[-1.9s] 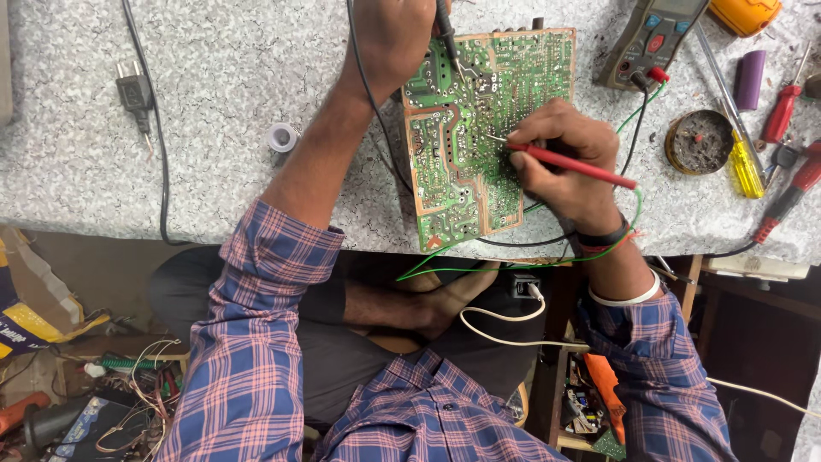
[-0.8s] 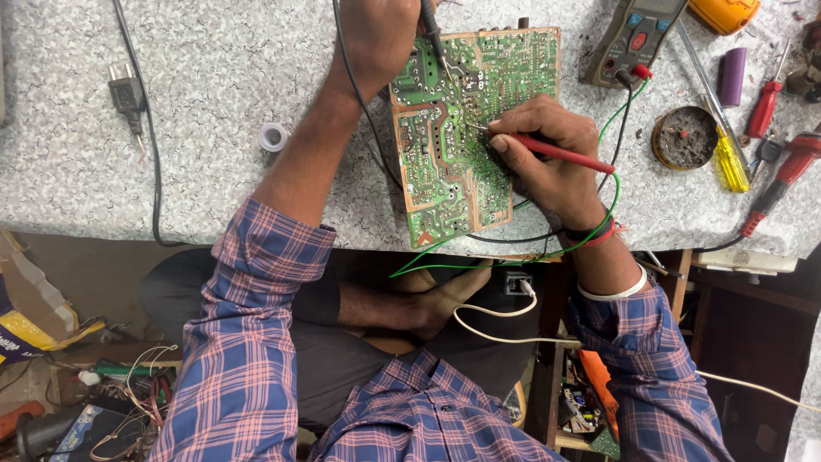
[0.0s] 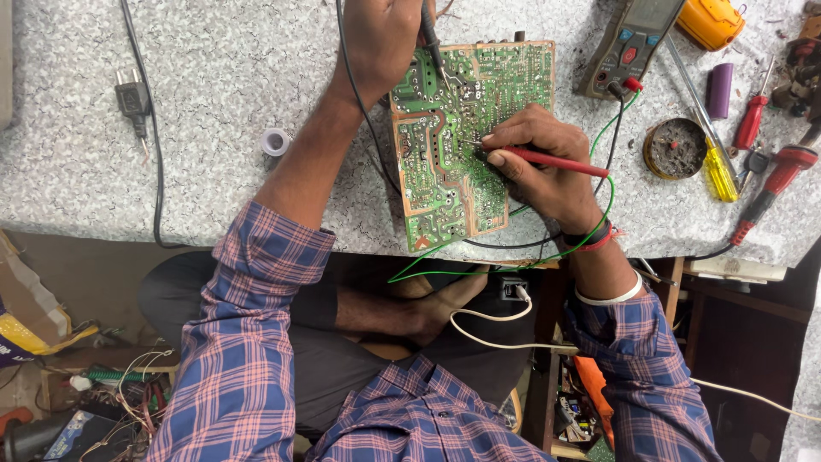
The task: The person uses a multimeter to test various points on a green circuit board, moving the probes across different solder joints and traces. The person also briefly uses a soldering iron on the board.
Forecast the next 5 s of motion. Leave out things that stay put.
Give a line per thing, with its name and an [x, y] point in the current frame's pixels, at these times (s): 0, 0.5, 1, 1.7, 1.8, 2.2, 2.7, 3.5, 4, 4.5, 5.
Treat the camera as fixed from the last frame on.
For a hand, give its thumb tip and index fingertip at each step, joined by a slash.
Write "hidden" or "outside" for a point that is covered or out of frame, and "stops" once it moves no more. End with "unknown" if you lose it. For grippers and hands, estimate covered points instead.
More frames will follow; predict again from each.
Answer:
red multimeter probe: [541, 159] [541, 154] [569, 144] [552, 151] [552, 149] [572, 141] [582, 115] [534, 129] [533, 127] [524, 121] [493, 148]
black multimeter probe: [427, 27] [423, 23] [420, 22] [414, 19] [413, 18] [399, 12] [393, 12] [392, 13] outside outside outside
left hand: outside/[425, 18] outside/[420, 16] outside/[416, 17] outside/[411, 14] outside/[410, 13] outside/[398, 6] outside outside outside outside outside
right hand: [489, 157]/[490, 141] [491, 151]/[490, 141] [519, 125]/[520, 119] [496, 143]/[498, 140] [495, 140]/[497, 135] [518, 115]/[517, 114] [536, 85]/[535, 79] [490, 108]/[497, 96] [485, 108]/[490, 100] [478, 105]/[483, 95] [442, 135]/[448, 122]

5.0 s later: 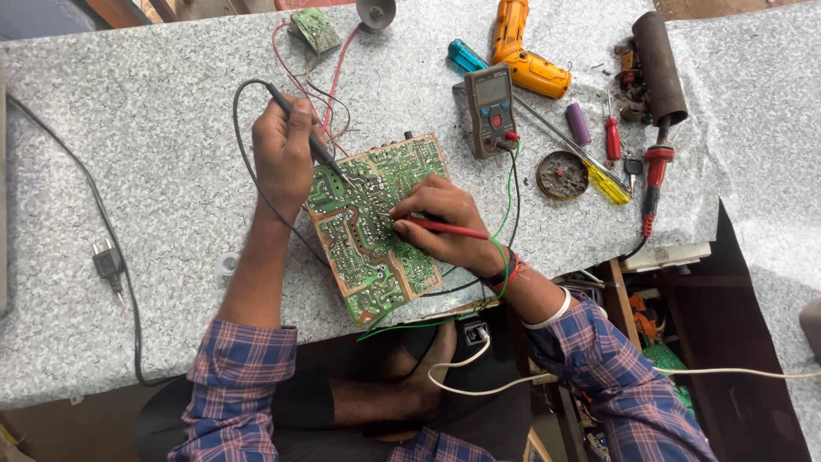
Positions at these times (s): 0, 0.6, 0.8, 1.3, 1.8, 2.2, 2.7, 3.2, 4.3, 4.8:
red multimeter probe: [441, 227] [439, 222] [436, 221] [425, 216] [417, 212] [403, 210] [400, 203] [401, 205] stops
black multimeter probe: [309, 135] [308, 131] [307, 132] [296, 124] [290, 123] [278, 124] [275, 120] [283, 111] [287, 102] [291, 107]
large green circuit board: [382, 228] [382, 228] [382, 228] [382, 228] [382, 228] [382, 228] [355, 196] [351, 189] [331, 195] [333, 195]
left hand: [303, 99]/[313, 118] [303, 98]/[313, 117] [303, 99]/[311, 121] [292, 87]/[300, 104] [286, 85]/[295, 105] [269, 87]/[279, 104] [266, 83]/[274, 103] [292, 80]/[297, 100] [277, 66]/[291, 89] [282, 75]/[295, 95]
right hand: [397, 229]/[399, 217] [398, 222]/[398, 212] [396, 220]/[395, 211] [387, 216]/[385, 205] [379, 212]/[377, 202] [364, 209]/[365, 200] [361, 206]/[361, 195] [359, 206]/[358, 197] [362, 199]/[363, 190] [364, 205]/[365, 195]

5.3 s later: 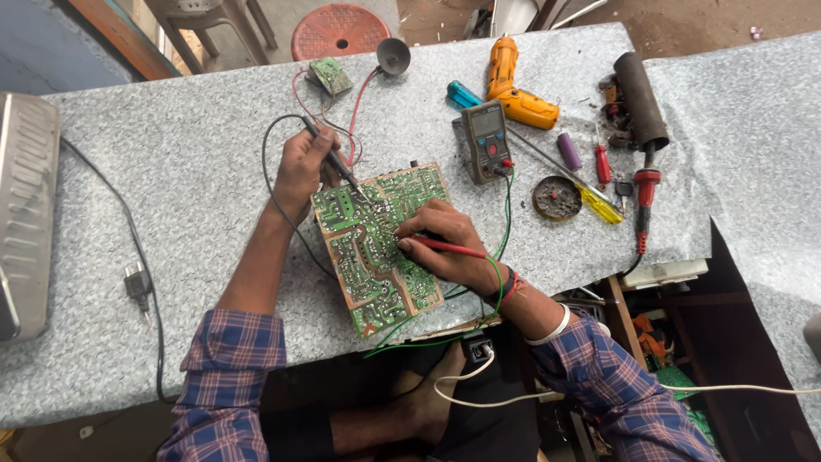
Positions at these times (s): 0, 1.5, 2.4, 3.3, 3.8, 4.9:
red multimeter probe: [441, 245] [438, 246] [433, 236] [431, 228] stops
black multimeter probe: [333, 157] [327, 161] [326, 150] [323, 142] stops
large green circuit board: [384, 246] [375, 241] [373, 234] [371, 225] stops
left hand: [327, 131]/[337, 146] [321, 131]/[326, 148] [319, 123]/[326, 141] [317, 116]/[324, 136] [319, 113]/[325, 133] [322, 111]/[329, 130]
right hand: [402, 245]/[402, 235] [401, 246]/[402, 238] [397, 235]/[395, 226] [394, 227]/[392, 217] stops

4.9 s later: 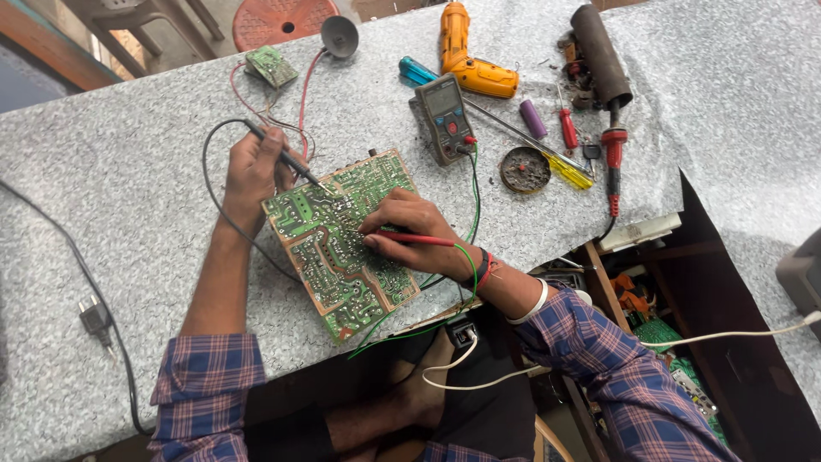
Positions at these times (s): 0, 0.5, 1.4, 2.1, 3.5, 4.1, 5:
red multimeter probe: [408, 237] [410, 240] [412, 244] [413, 245] [416, 245] [417, 247] [429, 229]
black multimeter probe: [286, 157] [291, 160] [294, 161] [298, 156] [280, 165] [289, 168] [291, 174]
large green circuit board: [346, 245] [347, 249] [348, 251] [343, 258] [339, 261] [340, 263] [338, 274]
left hand: [276, 129]/[286, 148] [278, 131]/[290, 148] [281, 135]/[292, 146] [286, 133]/[297, 151] [247, 130]/[275, 151] [274, 135]/[288, 153] [274, 142]/[294, 161]
right hand: [368, 243]/[367, 234] [368, 245]/[366, 234] [372, 247]/[370, 238] [373, 247]/[369, 239] [375, 246]/[372, 237] [375, 247]/[373, 239] [394, 232]/[390, 219]

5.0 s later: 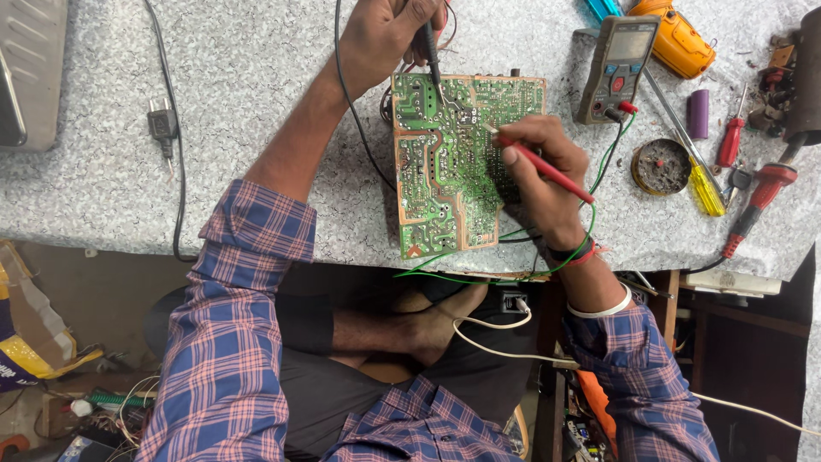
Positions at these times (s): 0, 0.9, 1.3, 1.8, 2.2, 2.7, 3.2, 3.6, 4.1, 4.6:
red multimeter probe: [545, 167] [518, 182] [512, 186] [512, 189] [503, 196] [501, 192] [495, 190] stops
black multimeter probe: [428, 42] [427, 49] [427, 51] [425, 47] [416, 32] [412, 33] [406, 34] [406, 28] stops
left hand: outside/[435, 29] outside/[432, 34] [430, 2]/[428, 36] outside/[429, 32] outside/[423, 31] outside/[420, 32] outside/[413, 32] outside/[413, 27] stops
right hand: [507, 154]/[507, 138] [488, 162]/[485, 139] [481, 166]/[484, 155] [482, 164]/[487, 157] [471, 178]/[474, 158] [465, 182]/[470, 152] [463, 182]/[469, 153] [463, 175]/[469, 146] stops

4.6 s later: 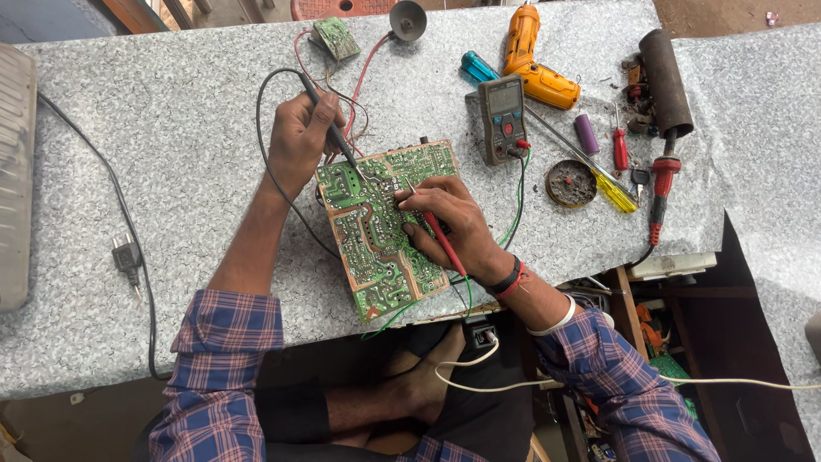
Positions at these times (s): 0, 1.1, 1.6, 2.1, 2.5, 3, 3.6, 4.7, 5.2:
red multimeter probe: [439, 235] [439, 236] [438, 237] [437, 232] [436, 230] [436, 232] [440, 235] [470, 228] [480, 239]
black multimeter probe: [331, 124] [332, 129] [332, 131] [332, 127] [331, 125] [328, 124] [333, 125] [355, 136] [354, 136]
left hand: [332, 95]/[340, 124] [332, 98]/[339, 126] [332, 101]/[338, 128] [330, 97]/[338, 125] [330, 96]/[338, 124] [328, 94]/[335, 122] [333, 98]/[340, 120] [347, 104]/[355, 122] [346, 105]/[354, 122]
right hand: [409, 229]/[405, 205] [409, 233]/[405, 209] [410, 231]/[404, 209] [409, 225]/[403, 205] [408, 221]/[405, 202] [409, 225]/[403, 205] [412, 224]/[405, 203] [433, 219]/[441, 214] [443, 228]/[450, 223]

